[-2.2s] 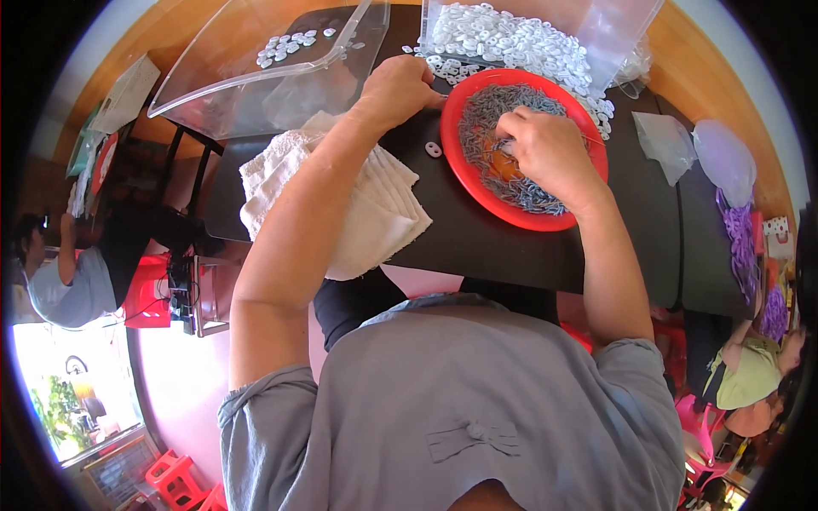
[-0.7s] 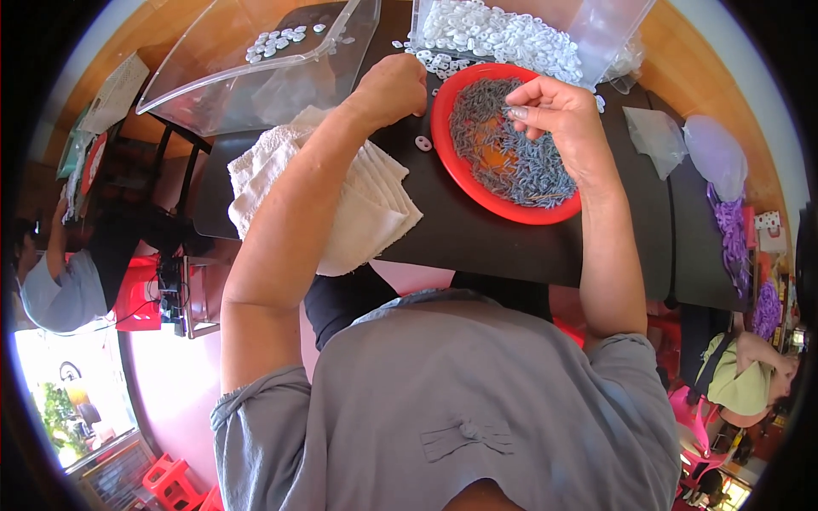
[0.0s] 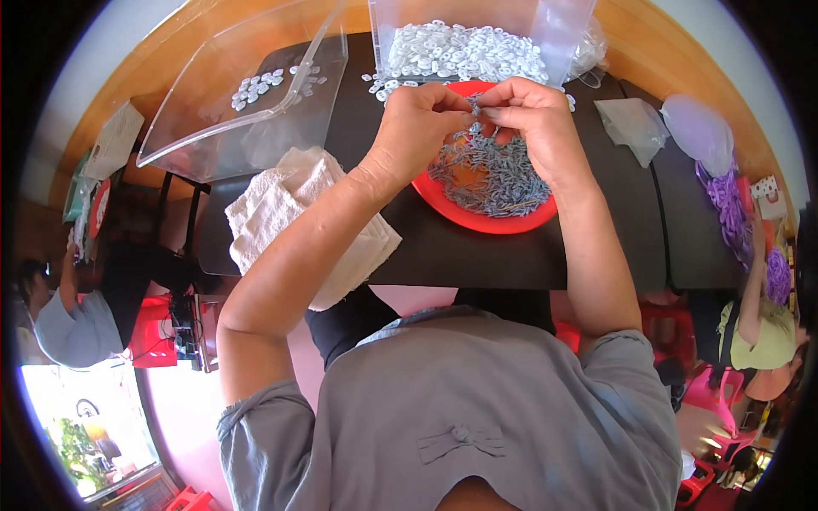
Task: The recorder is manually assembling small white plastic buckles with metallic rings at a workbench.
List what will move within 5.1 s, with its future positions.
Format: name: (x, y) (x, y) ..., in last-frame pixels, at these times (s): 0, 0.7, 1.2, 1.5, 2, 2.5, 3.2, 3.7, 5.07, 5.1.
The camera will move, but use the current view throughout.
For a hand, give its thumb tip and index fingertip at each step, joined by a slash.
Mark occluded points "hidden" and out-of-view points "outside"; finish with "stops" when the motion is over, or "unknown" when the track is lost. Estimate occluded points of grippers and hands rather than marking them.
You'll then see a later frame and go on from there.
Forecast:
left hand: (469, 118)/(467, 116) (463, 101)/(464, 113) (461, 100)/(468, 109) (458, 101)/(464, 100) (456, 102)/(459, 103) (452, 102)/(454, 106) (455, 101)/(457, 106) (459, 104)/(458, 108) (461, 108)/(459, 116) (461, 108)/(459, 116)
right hand: (490, 107)/(482, 105) (492, 108)/(484, 102) (485, 102)/(478, 94) (487, 100)/(484, 95) (472, 105)/(471, 99) (473, 104)/(469, 101) (477, 103)/(474, 103) (478, 103)/(478, 98) stops

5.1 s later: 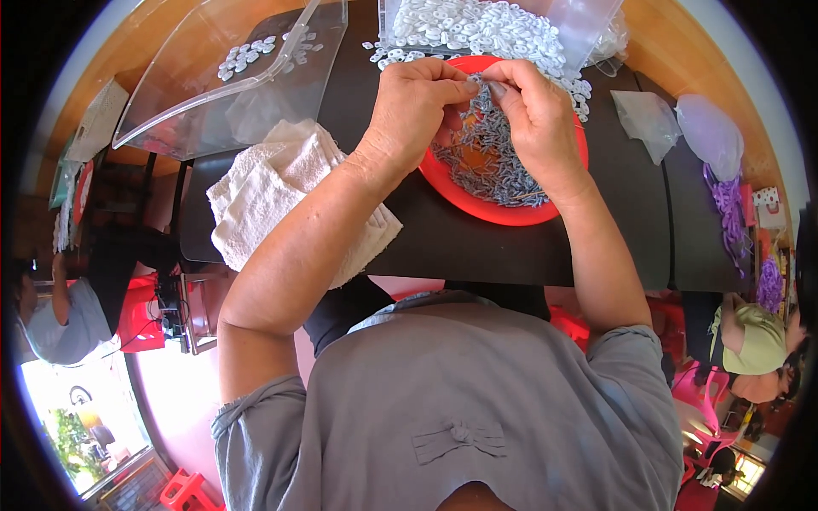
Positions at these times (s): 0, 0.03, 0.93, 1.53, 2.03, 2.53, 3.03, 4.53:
white plastic buckle: (474, 79) (474, 79) hidden hidden (549, 139) stops
left hand: (475, 85)/(472, 94) (475, 85)/(472, 94) (470, 92)/(467, 101) (469, 92)/(470, 96) (496, 123)/(496, 124) (508, 139)/(504, 136) (502, 134)/(505, 129) (427, 59)/(448, 53)
right hand: (500, 83)/(495, 76) (500, 84)/(495, 76) (498, 97)/(490, 86) (494, 101)/(482, 90) (428, 48)/(418, 43) (397, 64)/(399, 61) (392, 72)/(392, 64) (427, 102)/(418, 93)

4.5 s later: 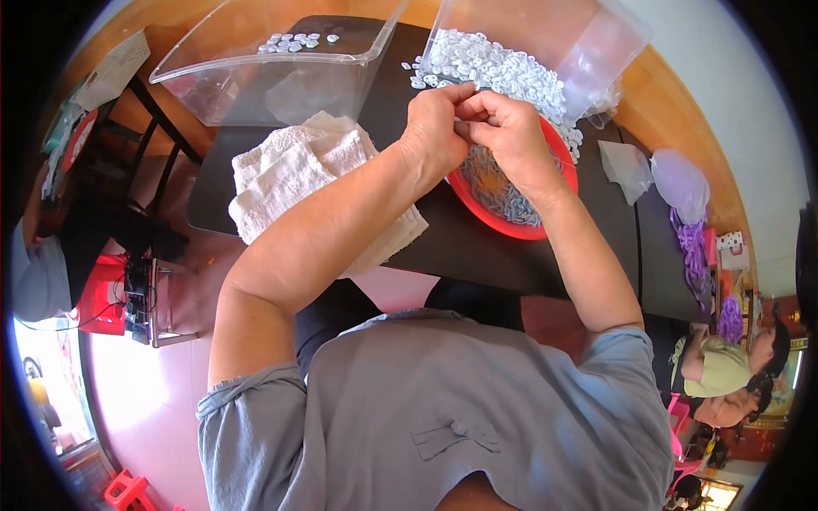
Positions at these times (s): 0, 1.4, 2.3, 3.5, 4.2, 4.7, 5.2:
small metal ring: hidden (494, 108) hidden (512, 111) stops
white plastic buckle: hidden (513, 116) (470, 130) (523, 110) stops
left hand: (461, 91)/(478, 89) (486, 101)/(490, 109) (476, 90)/(491, 100) (503, 109)/(499, 112) (503, 113)/(499, 116) stops
right hand: (461, 126)/(454, 117) (521, 116)/(513, 118) (472, 140)/(472, 130) (533, 112)/(522, 112) (536, 114)/(524, 111) (535, 114)/(526, 112) (532, 114)/(519, 116)

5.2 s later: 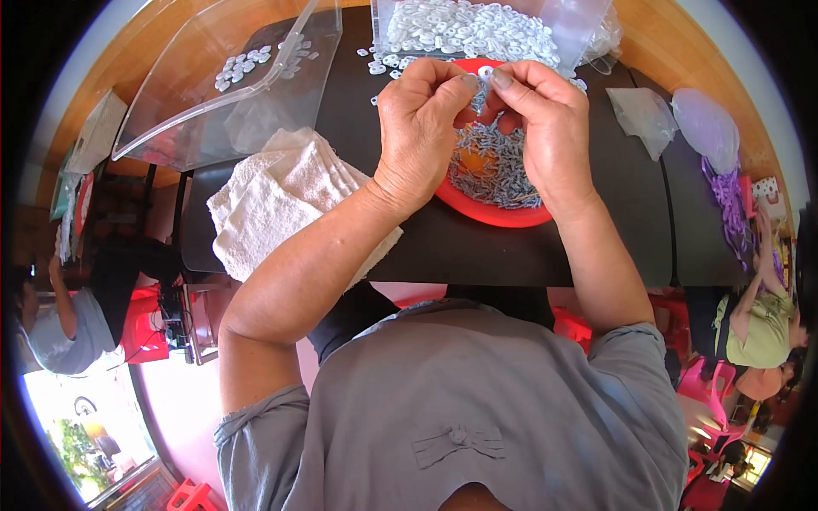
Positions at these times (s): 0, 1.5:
white plastic buckle: (486, 73) (488, 98)
left hand: (466, 81)/(469, 88) (502, 113)/(490, 91)
right hand: (500, 75)/(487, 81) (501, 85)/(490, 105)

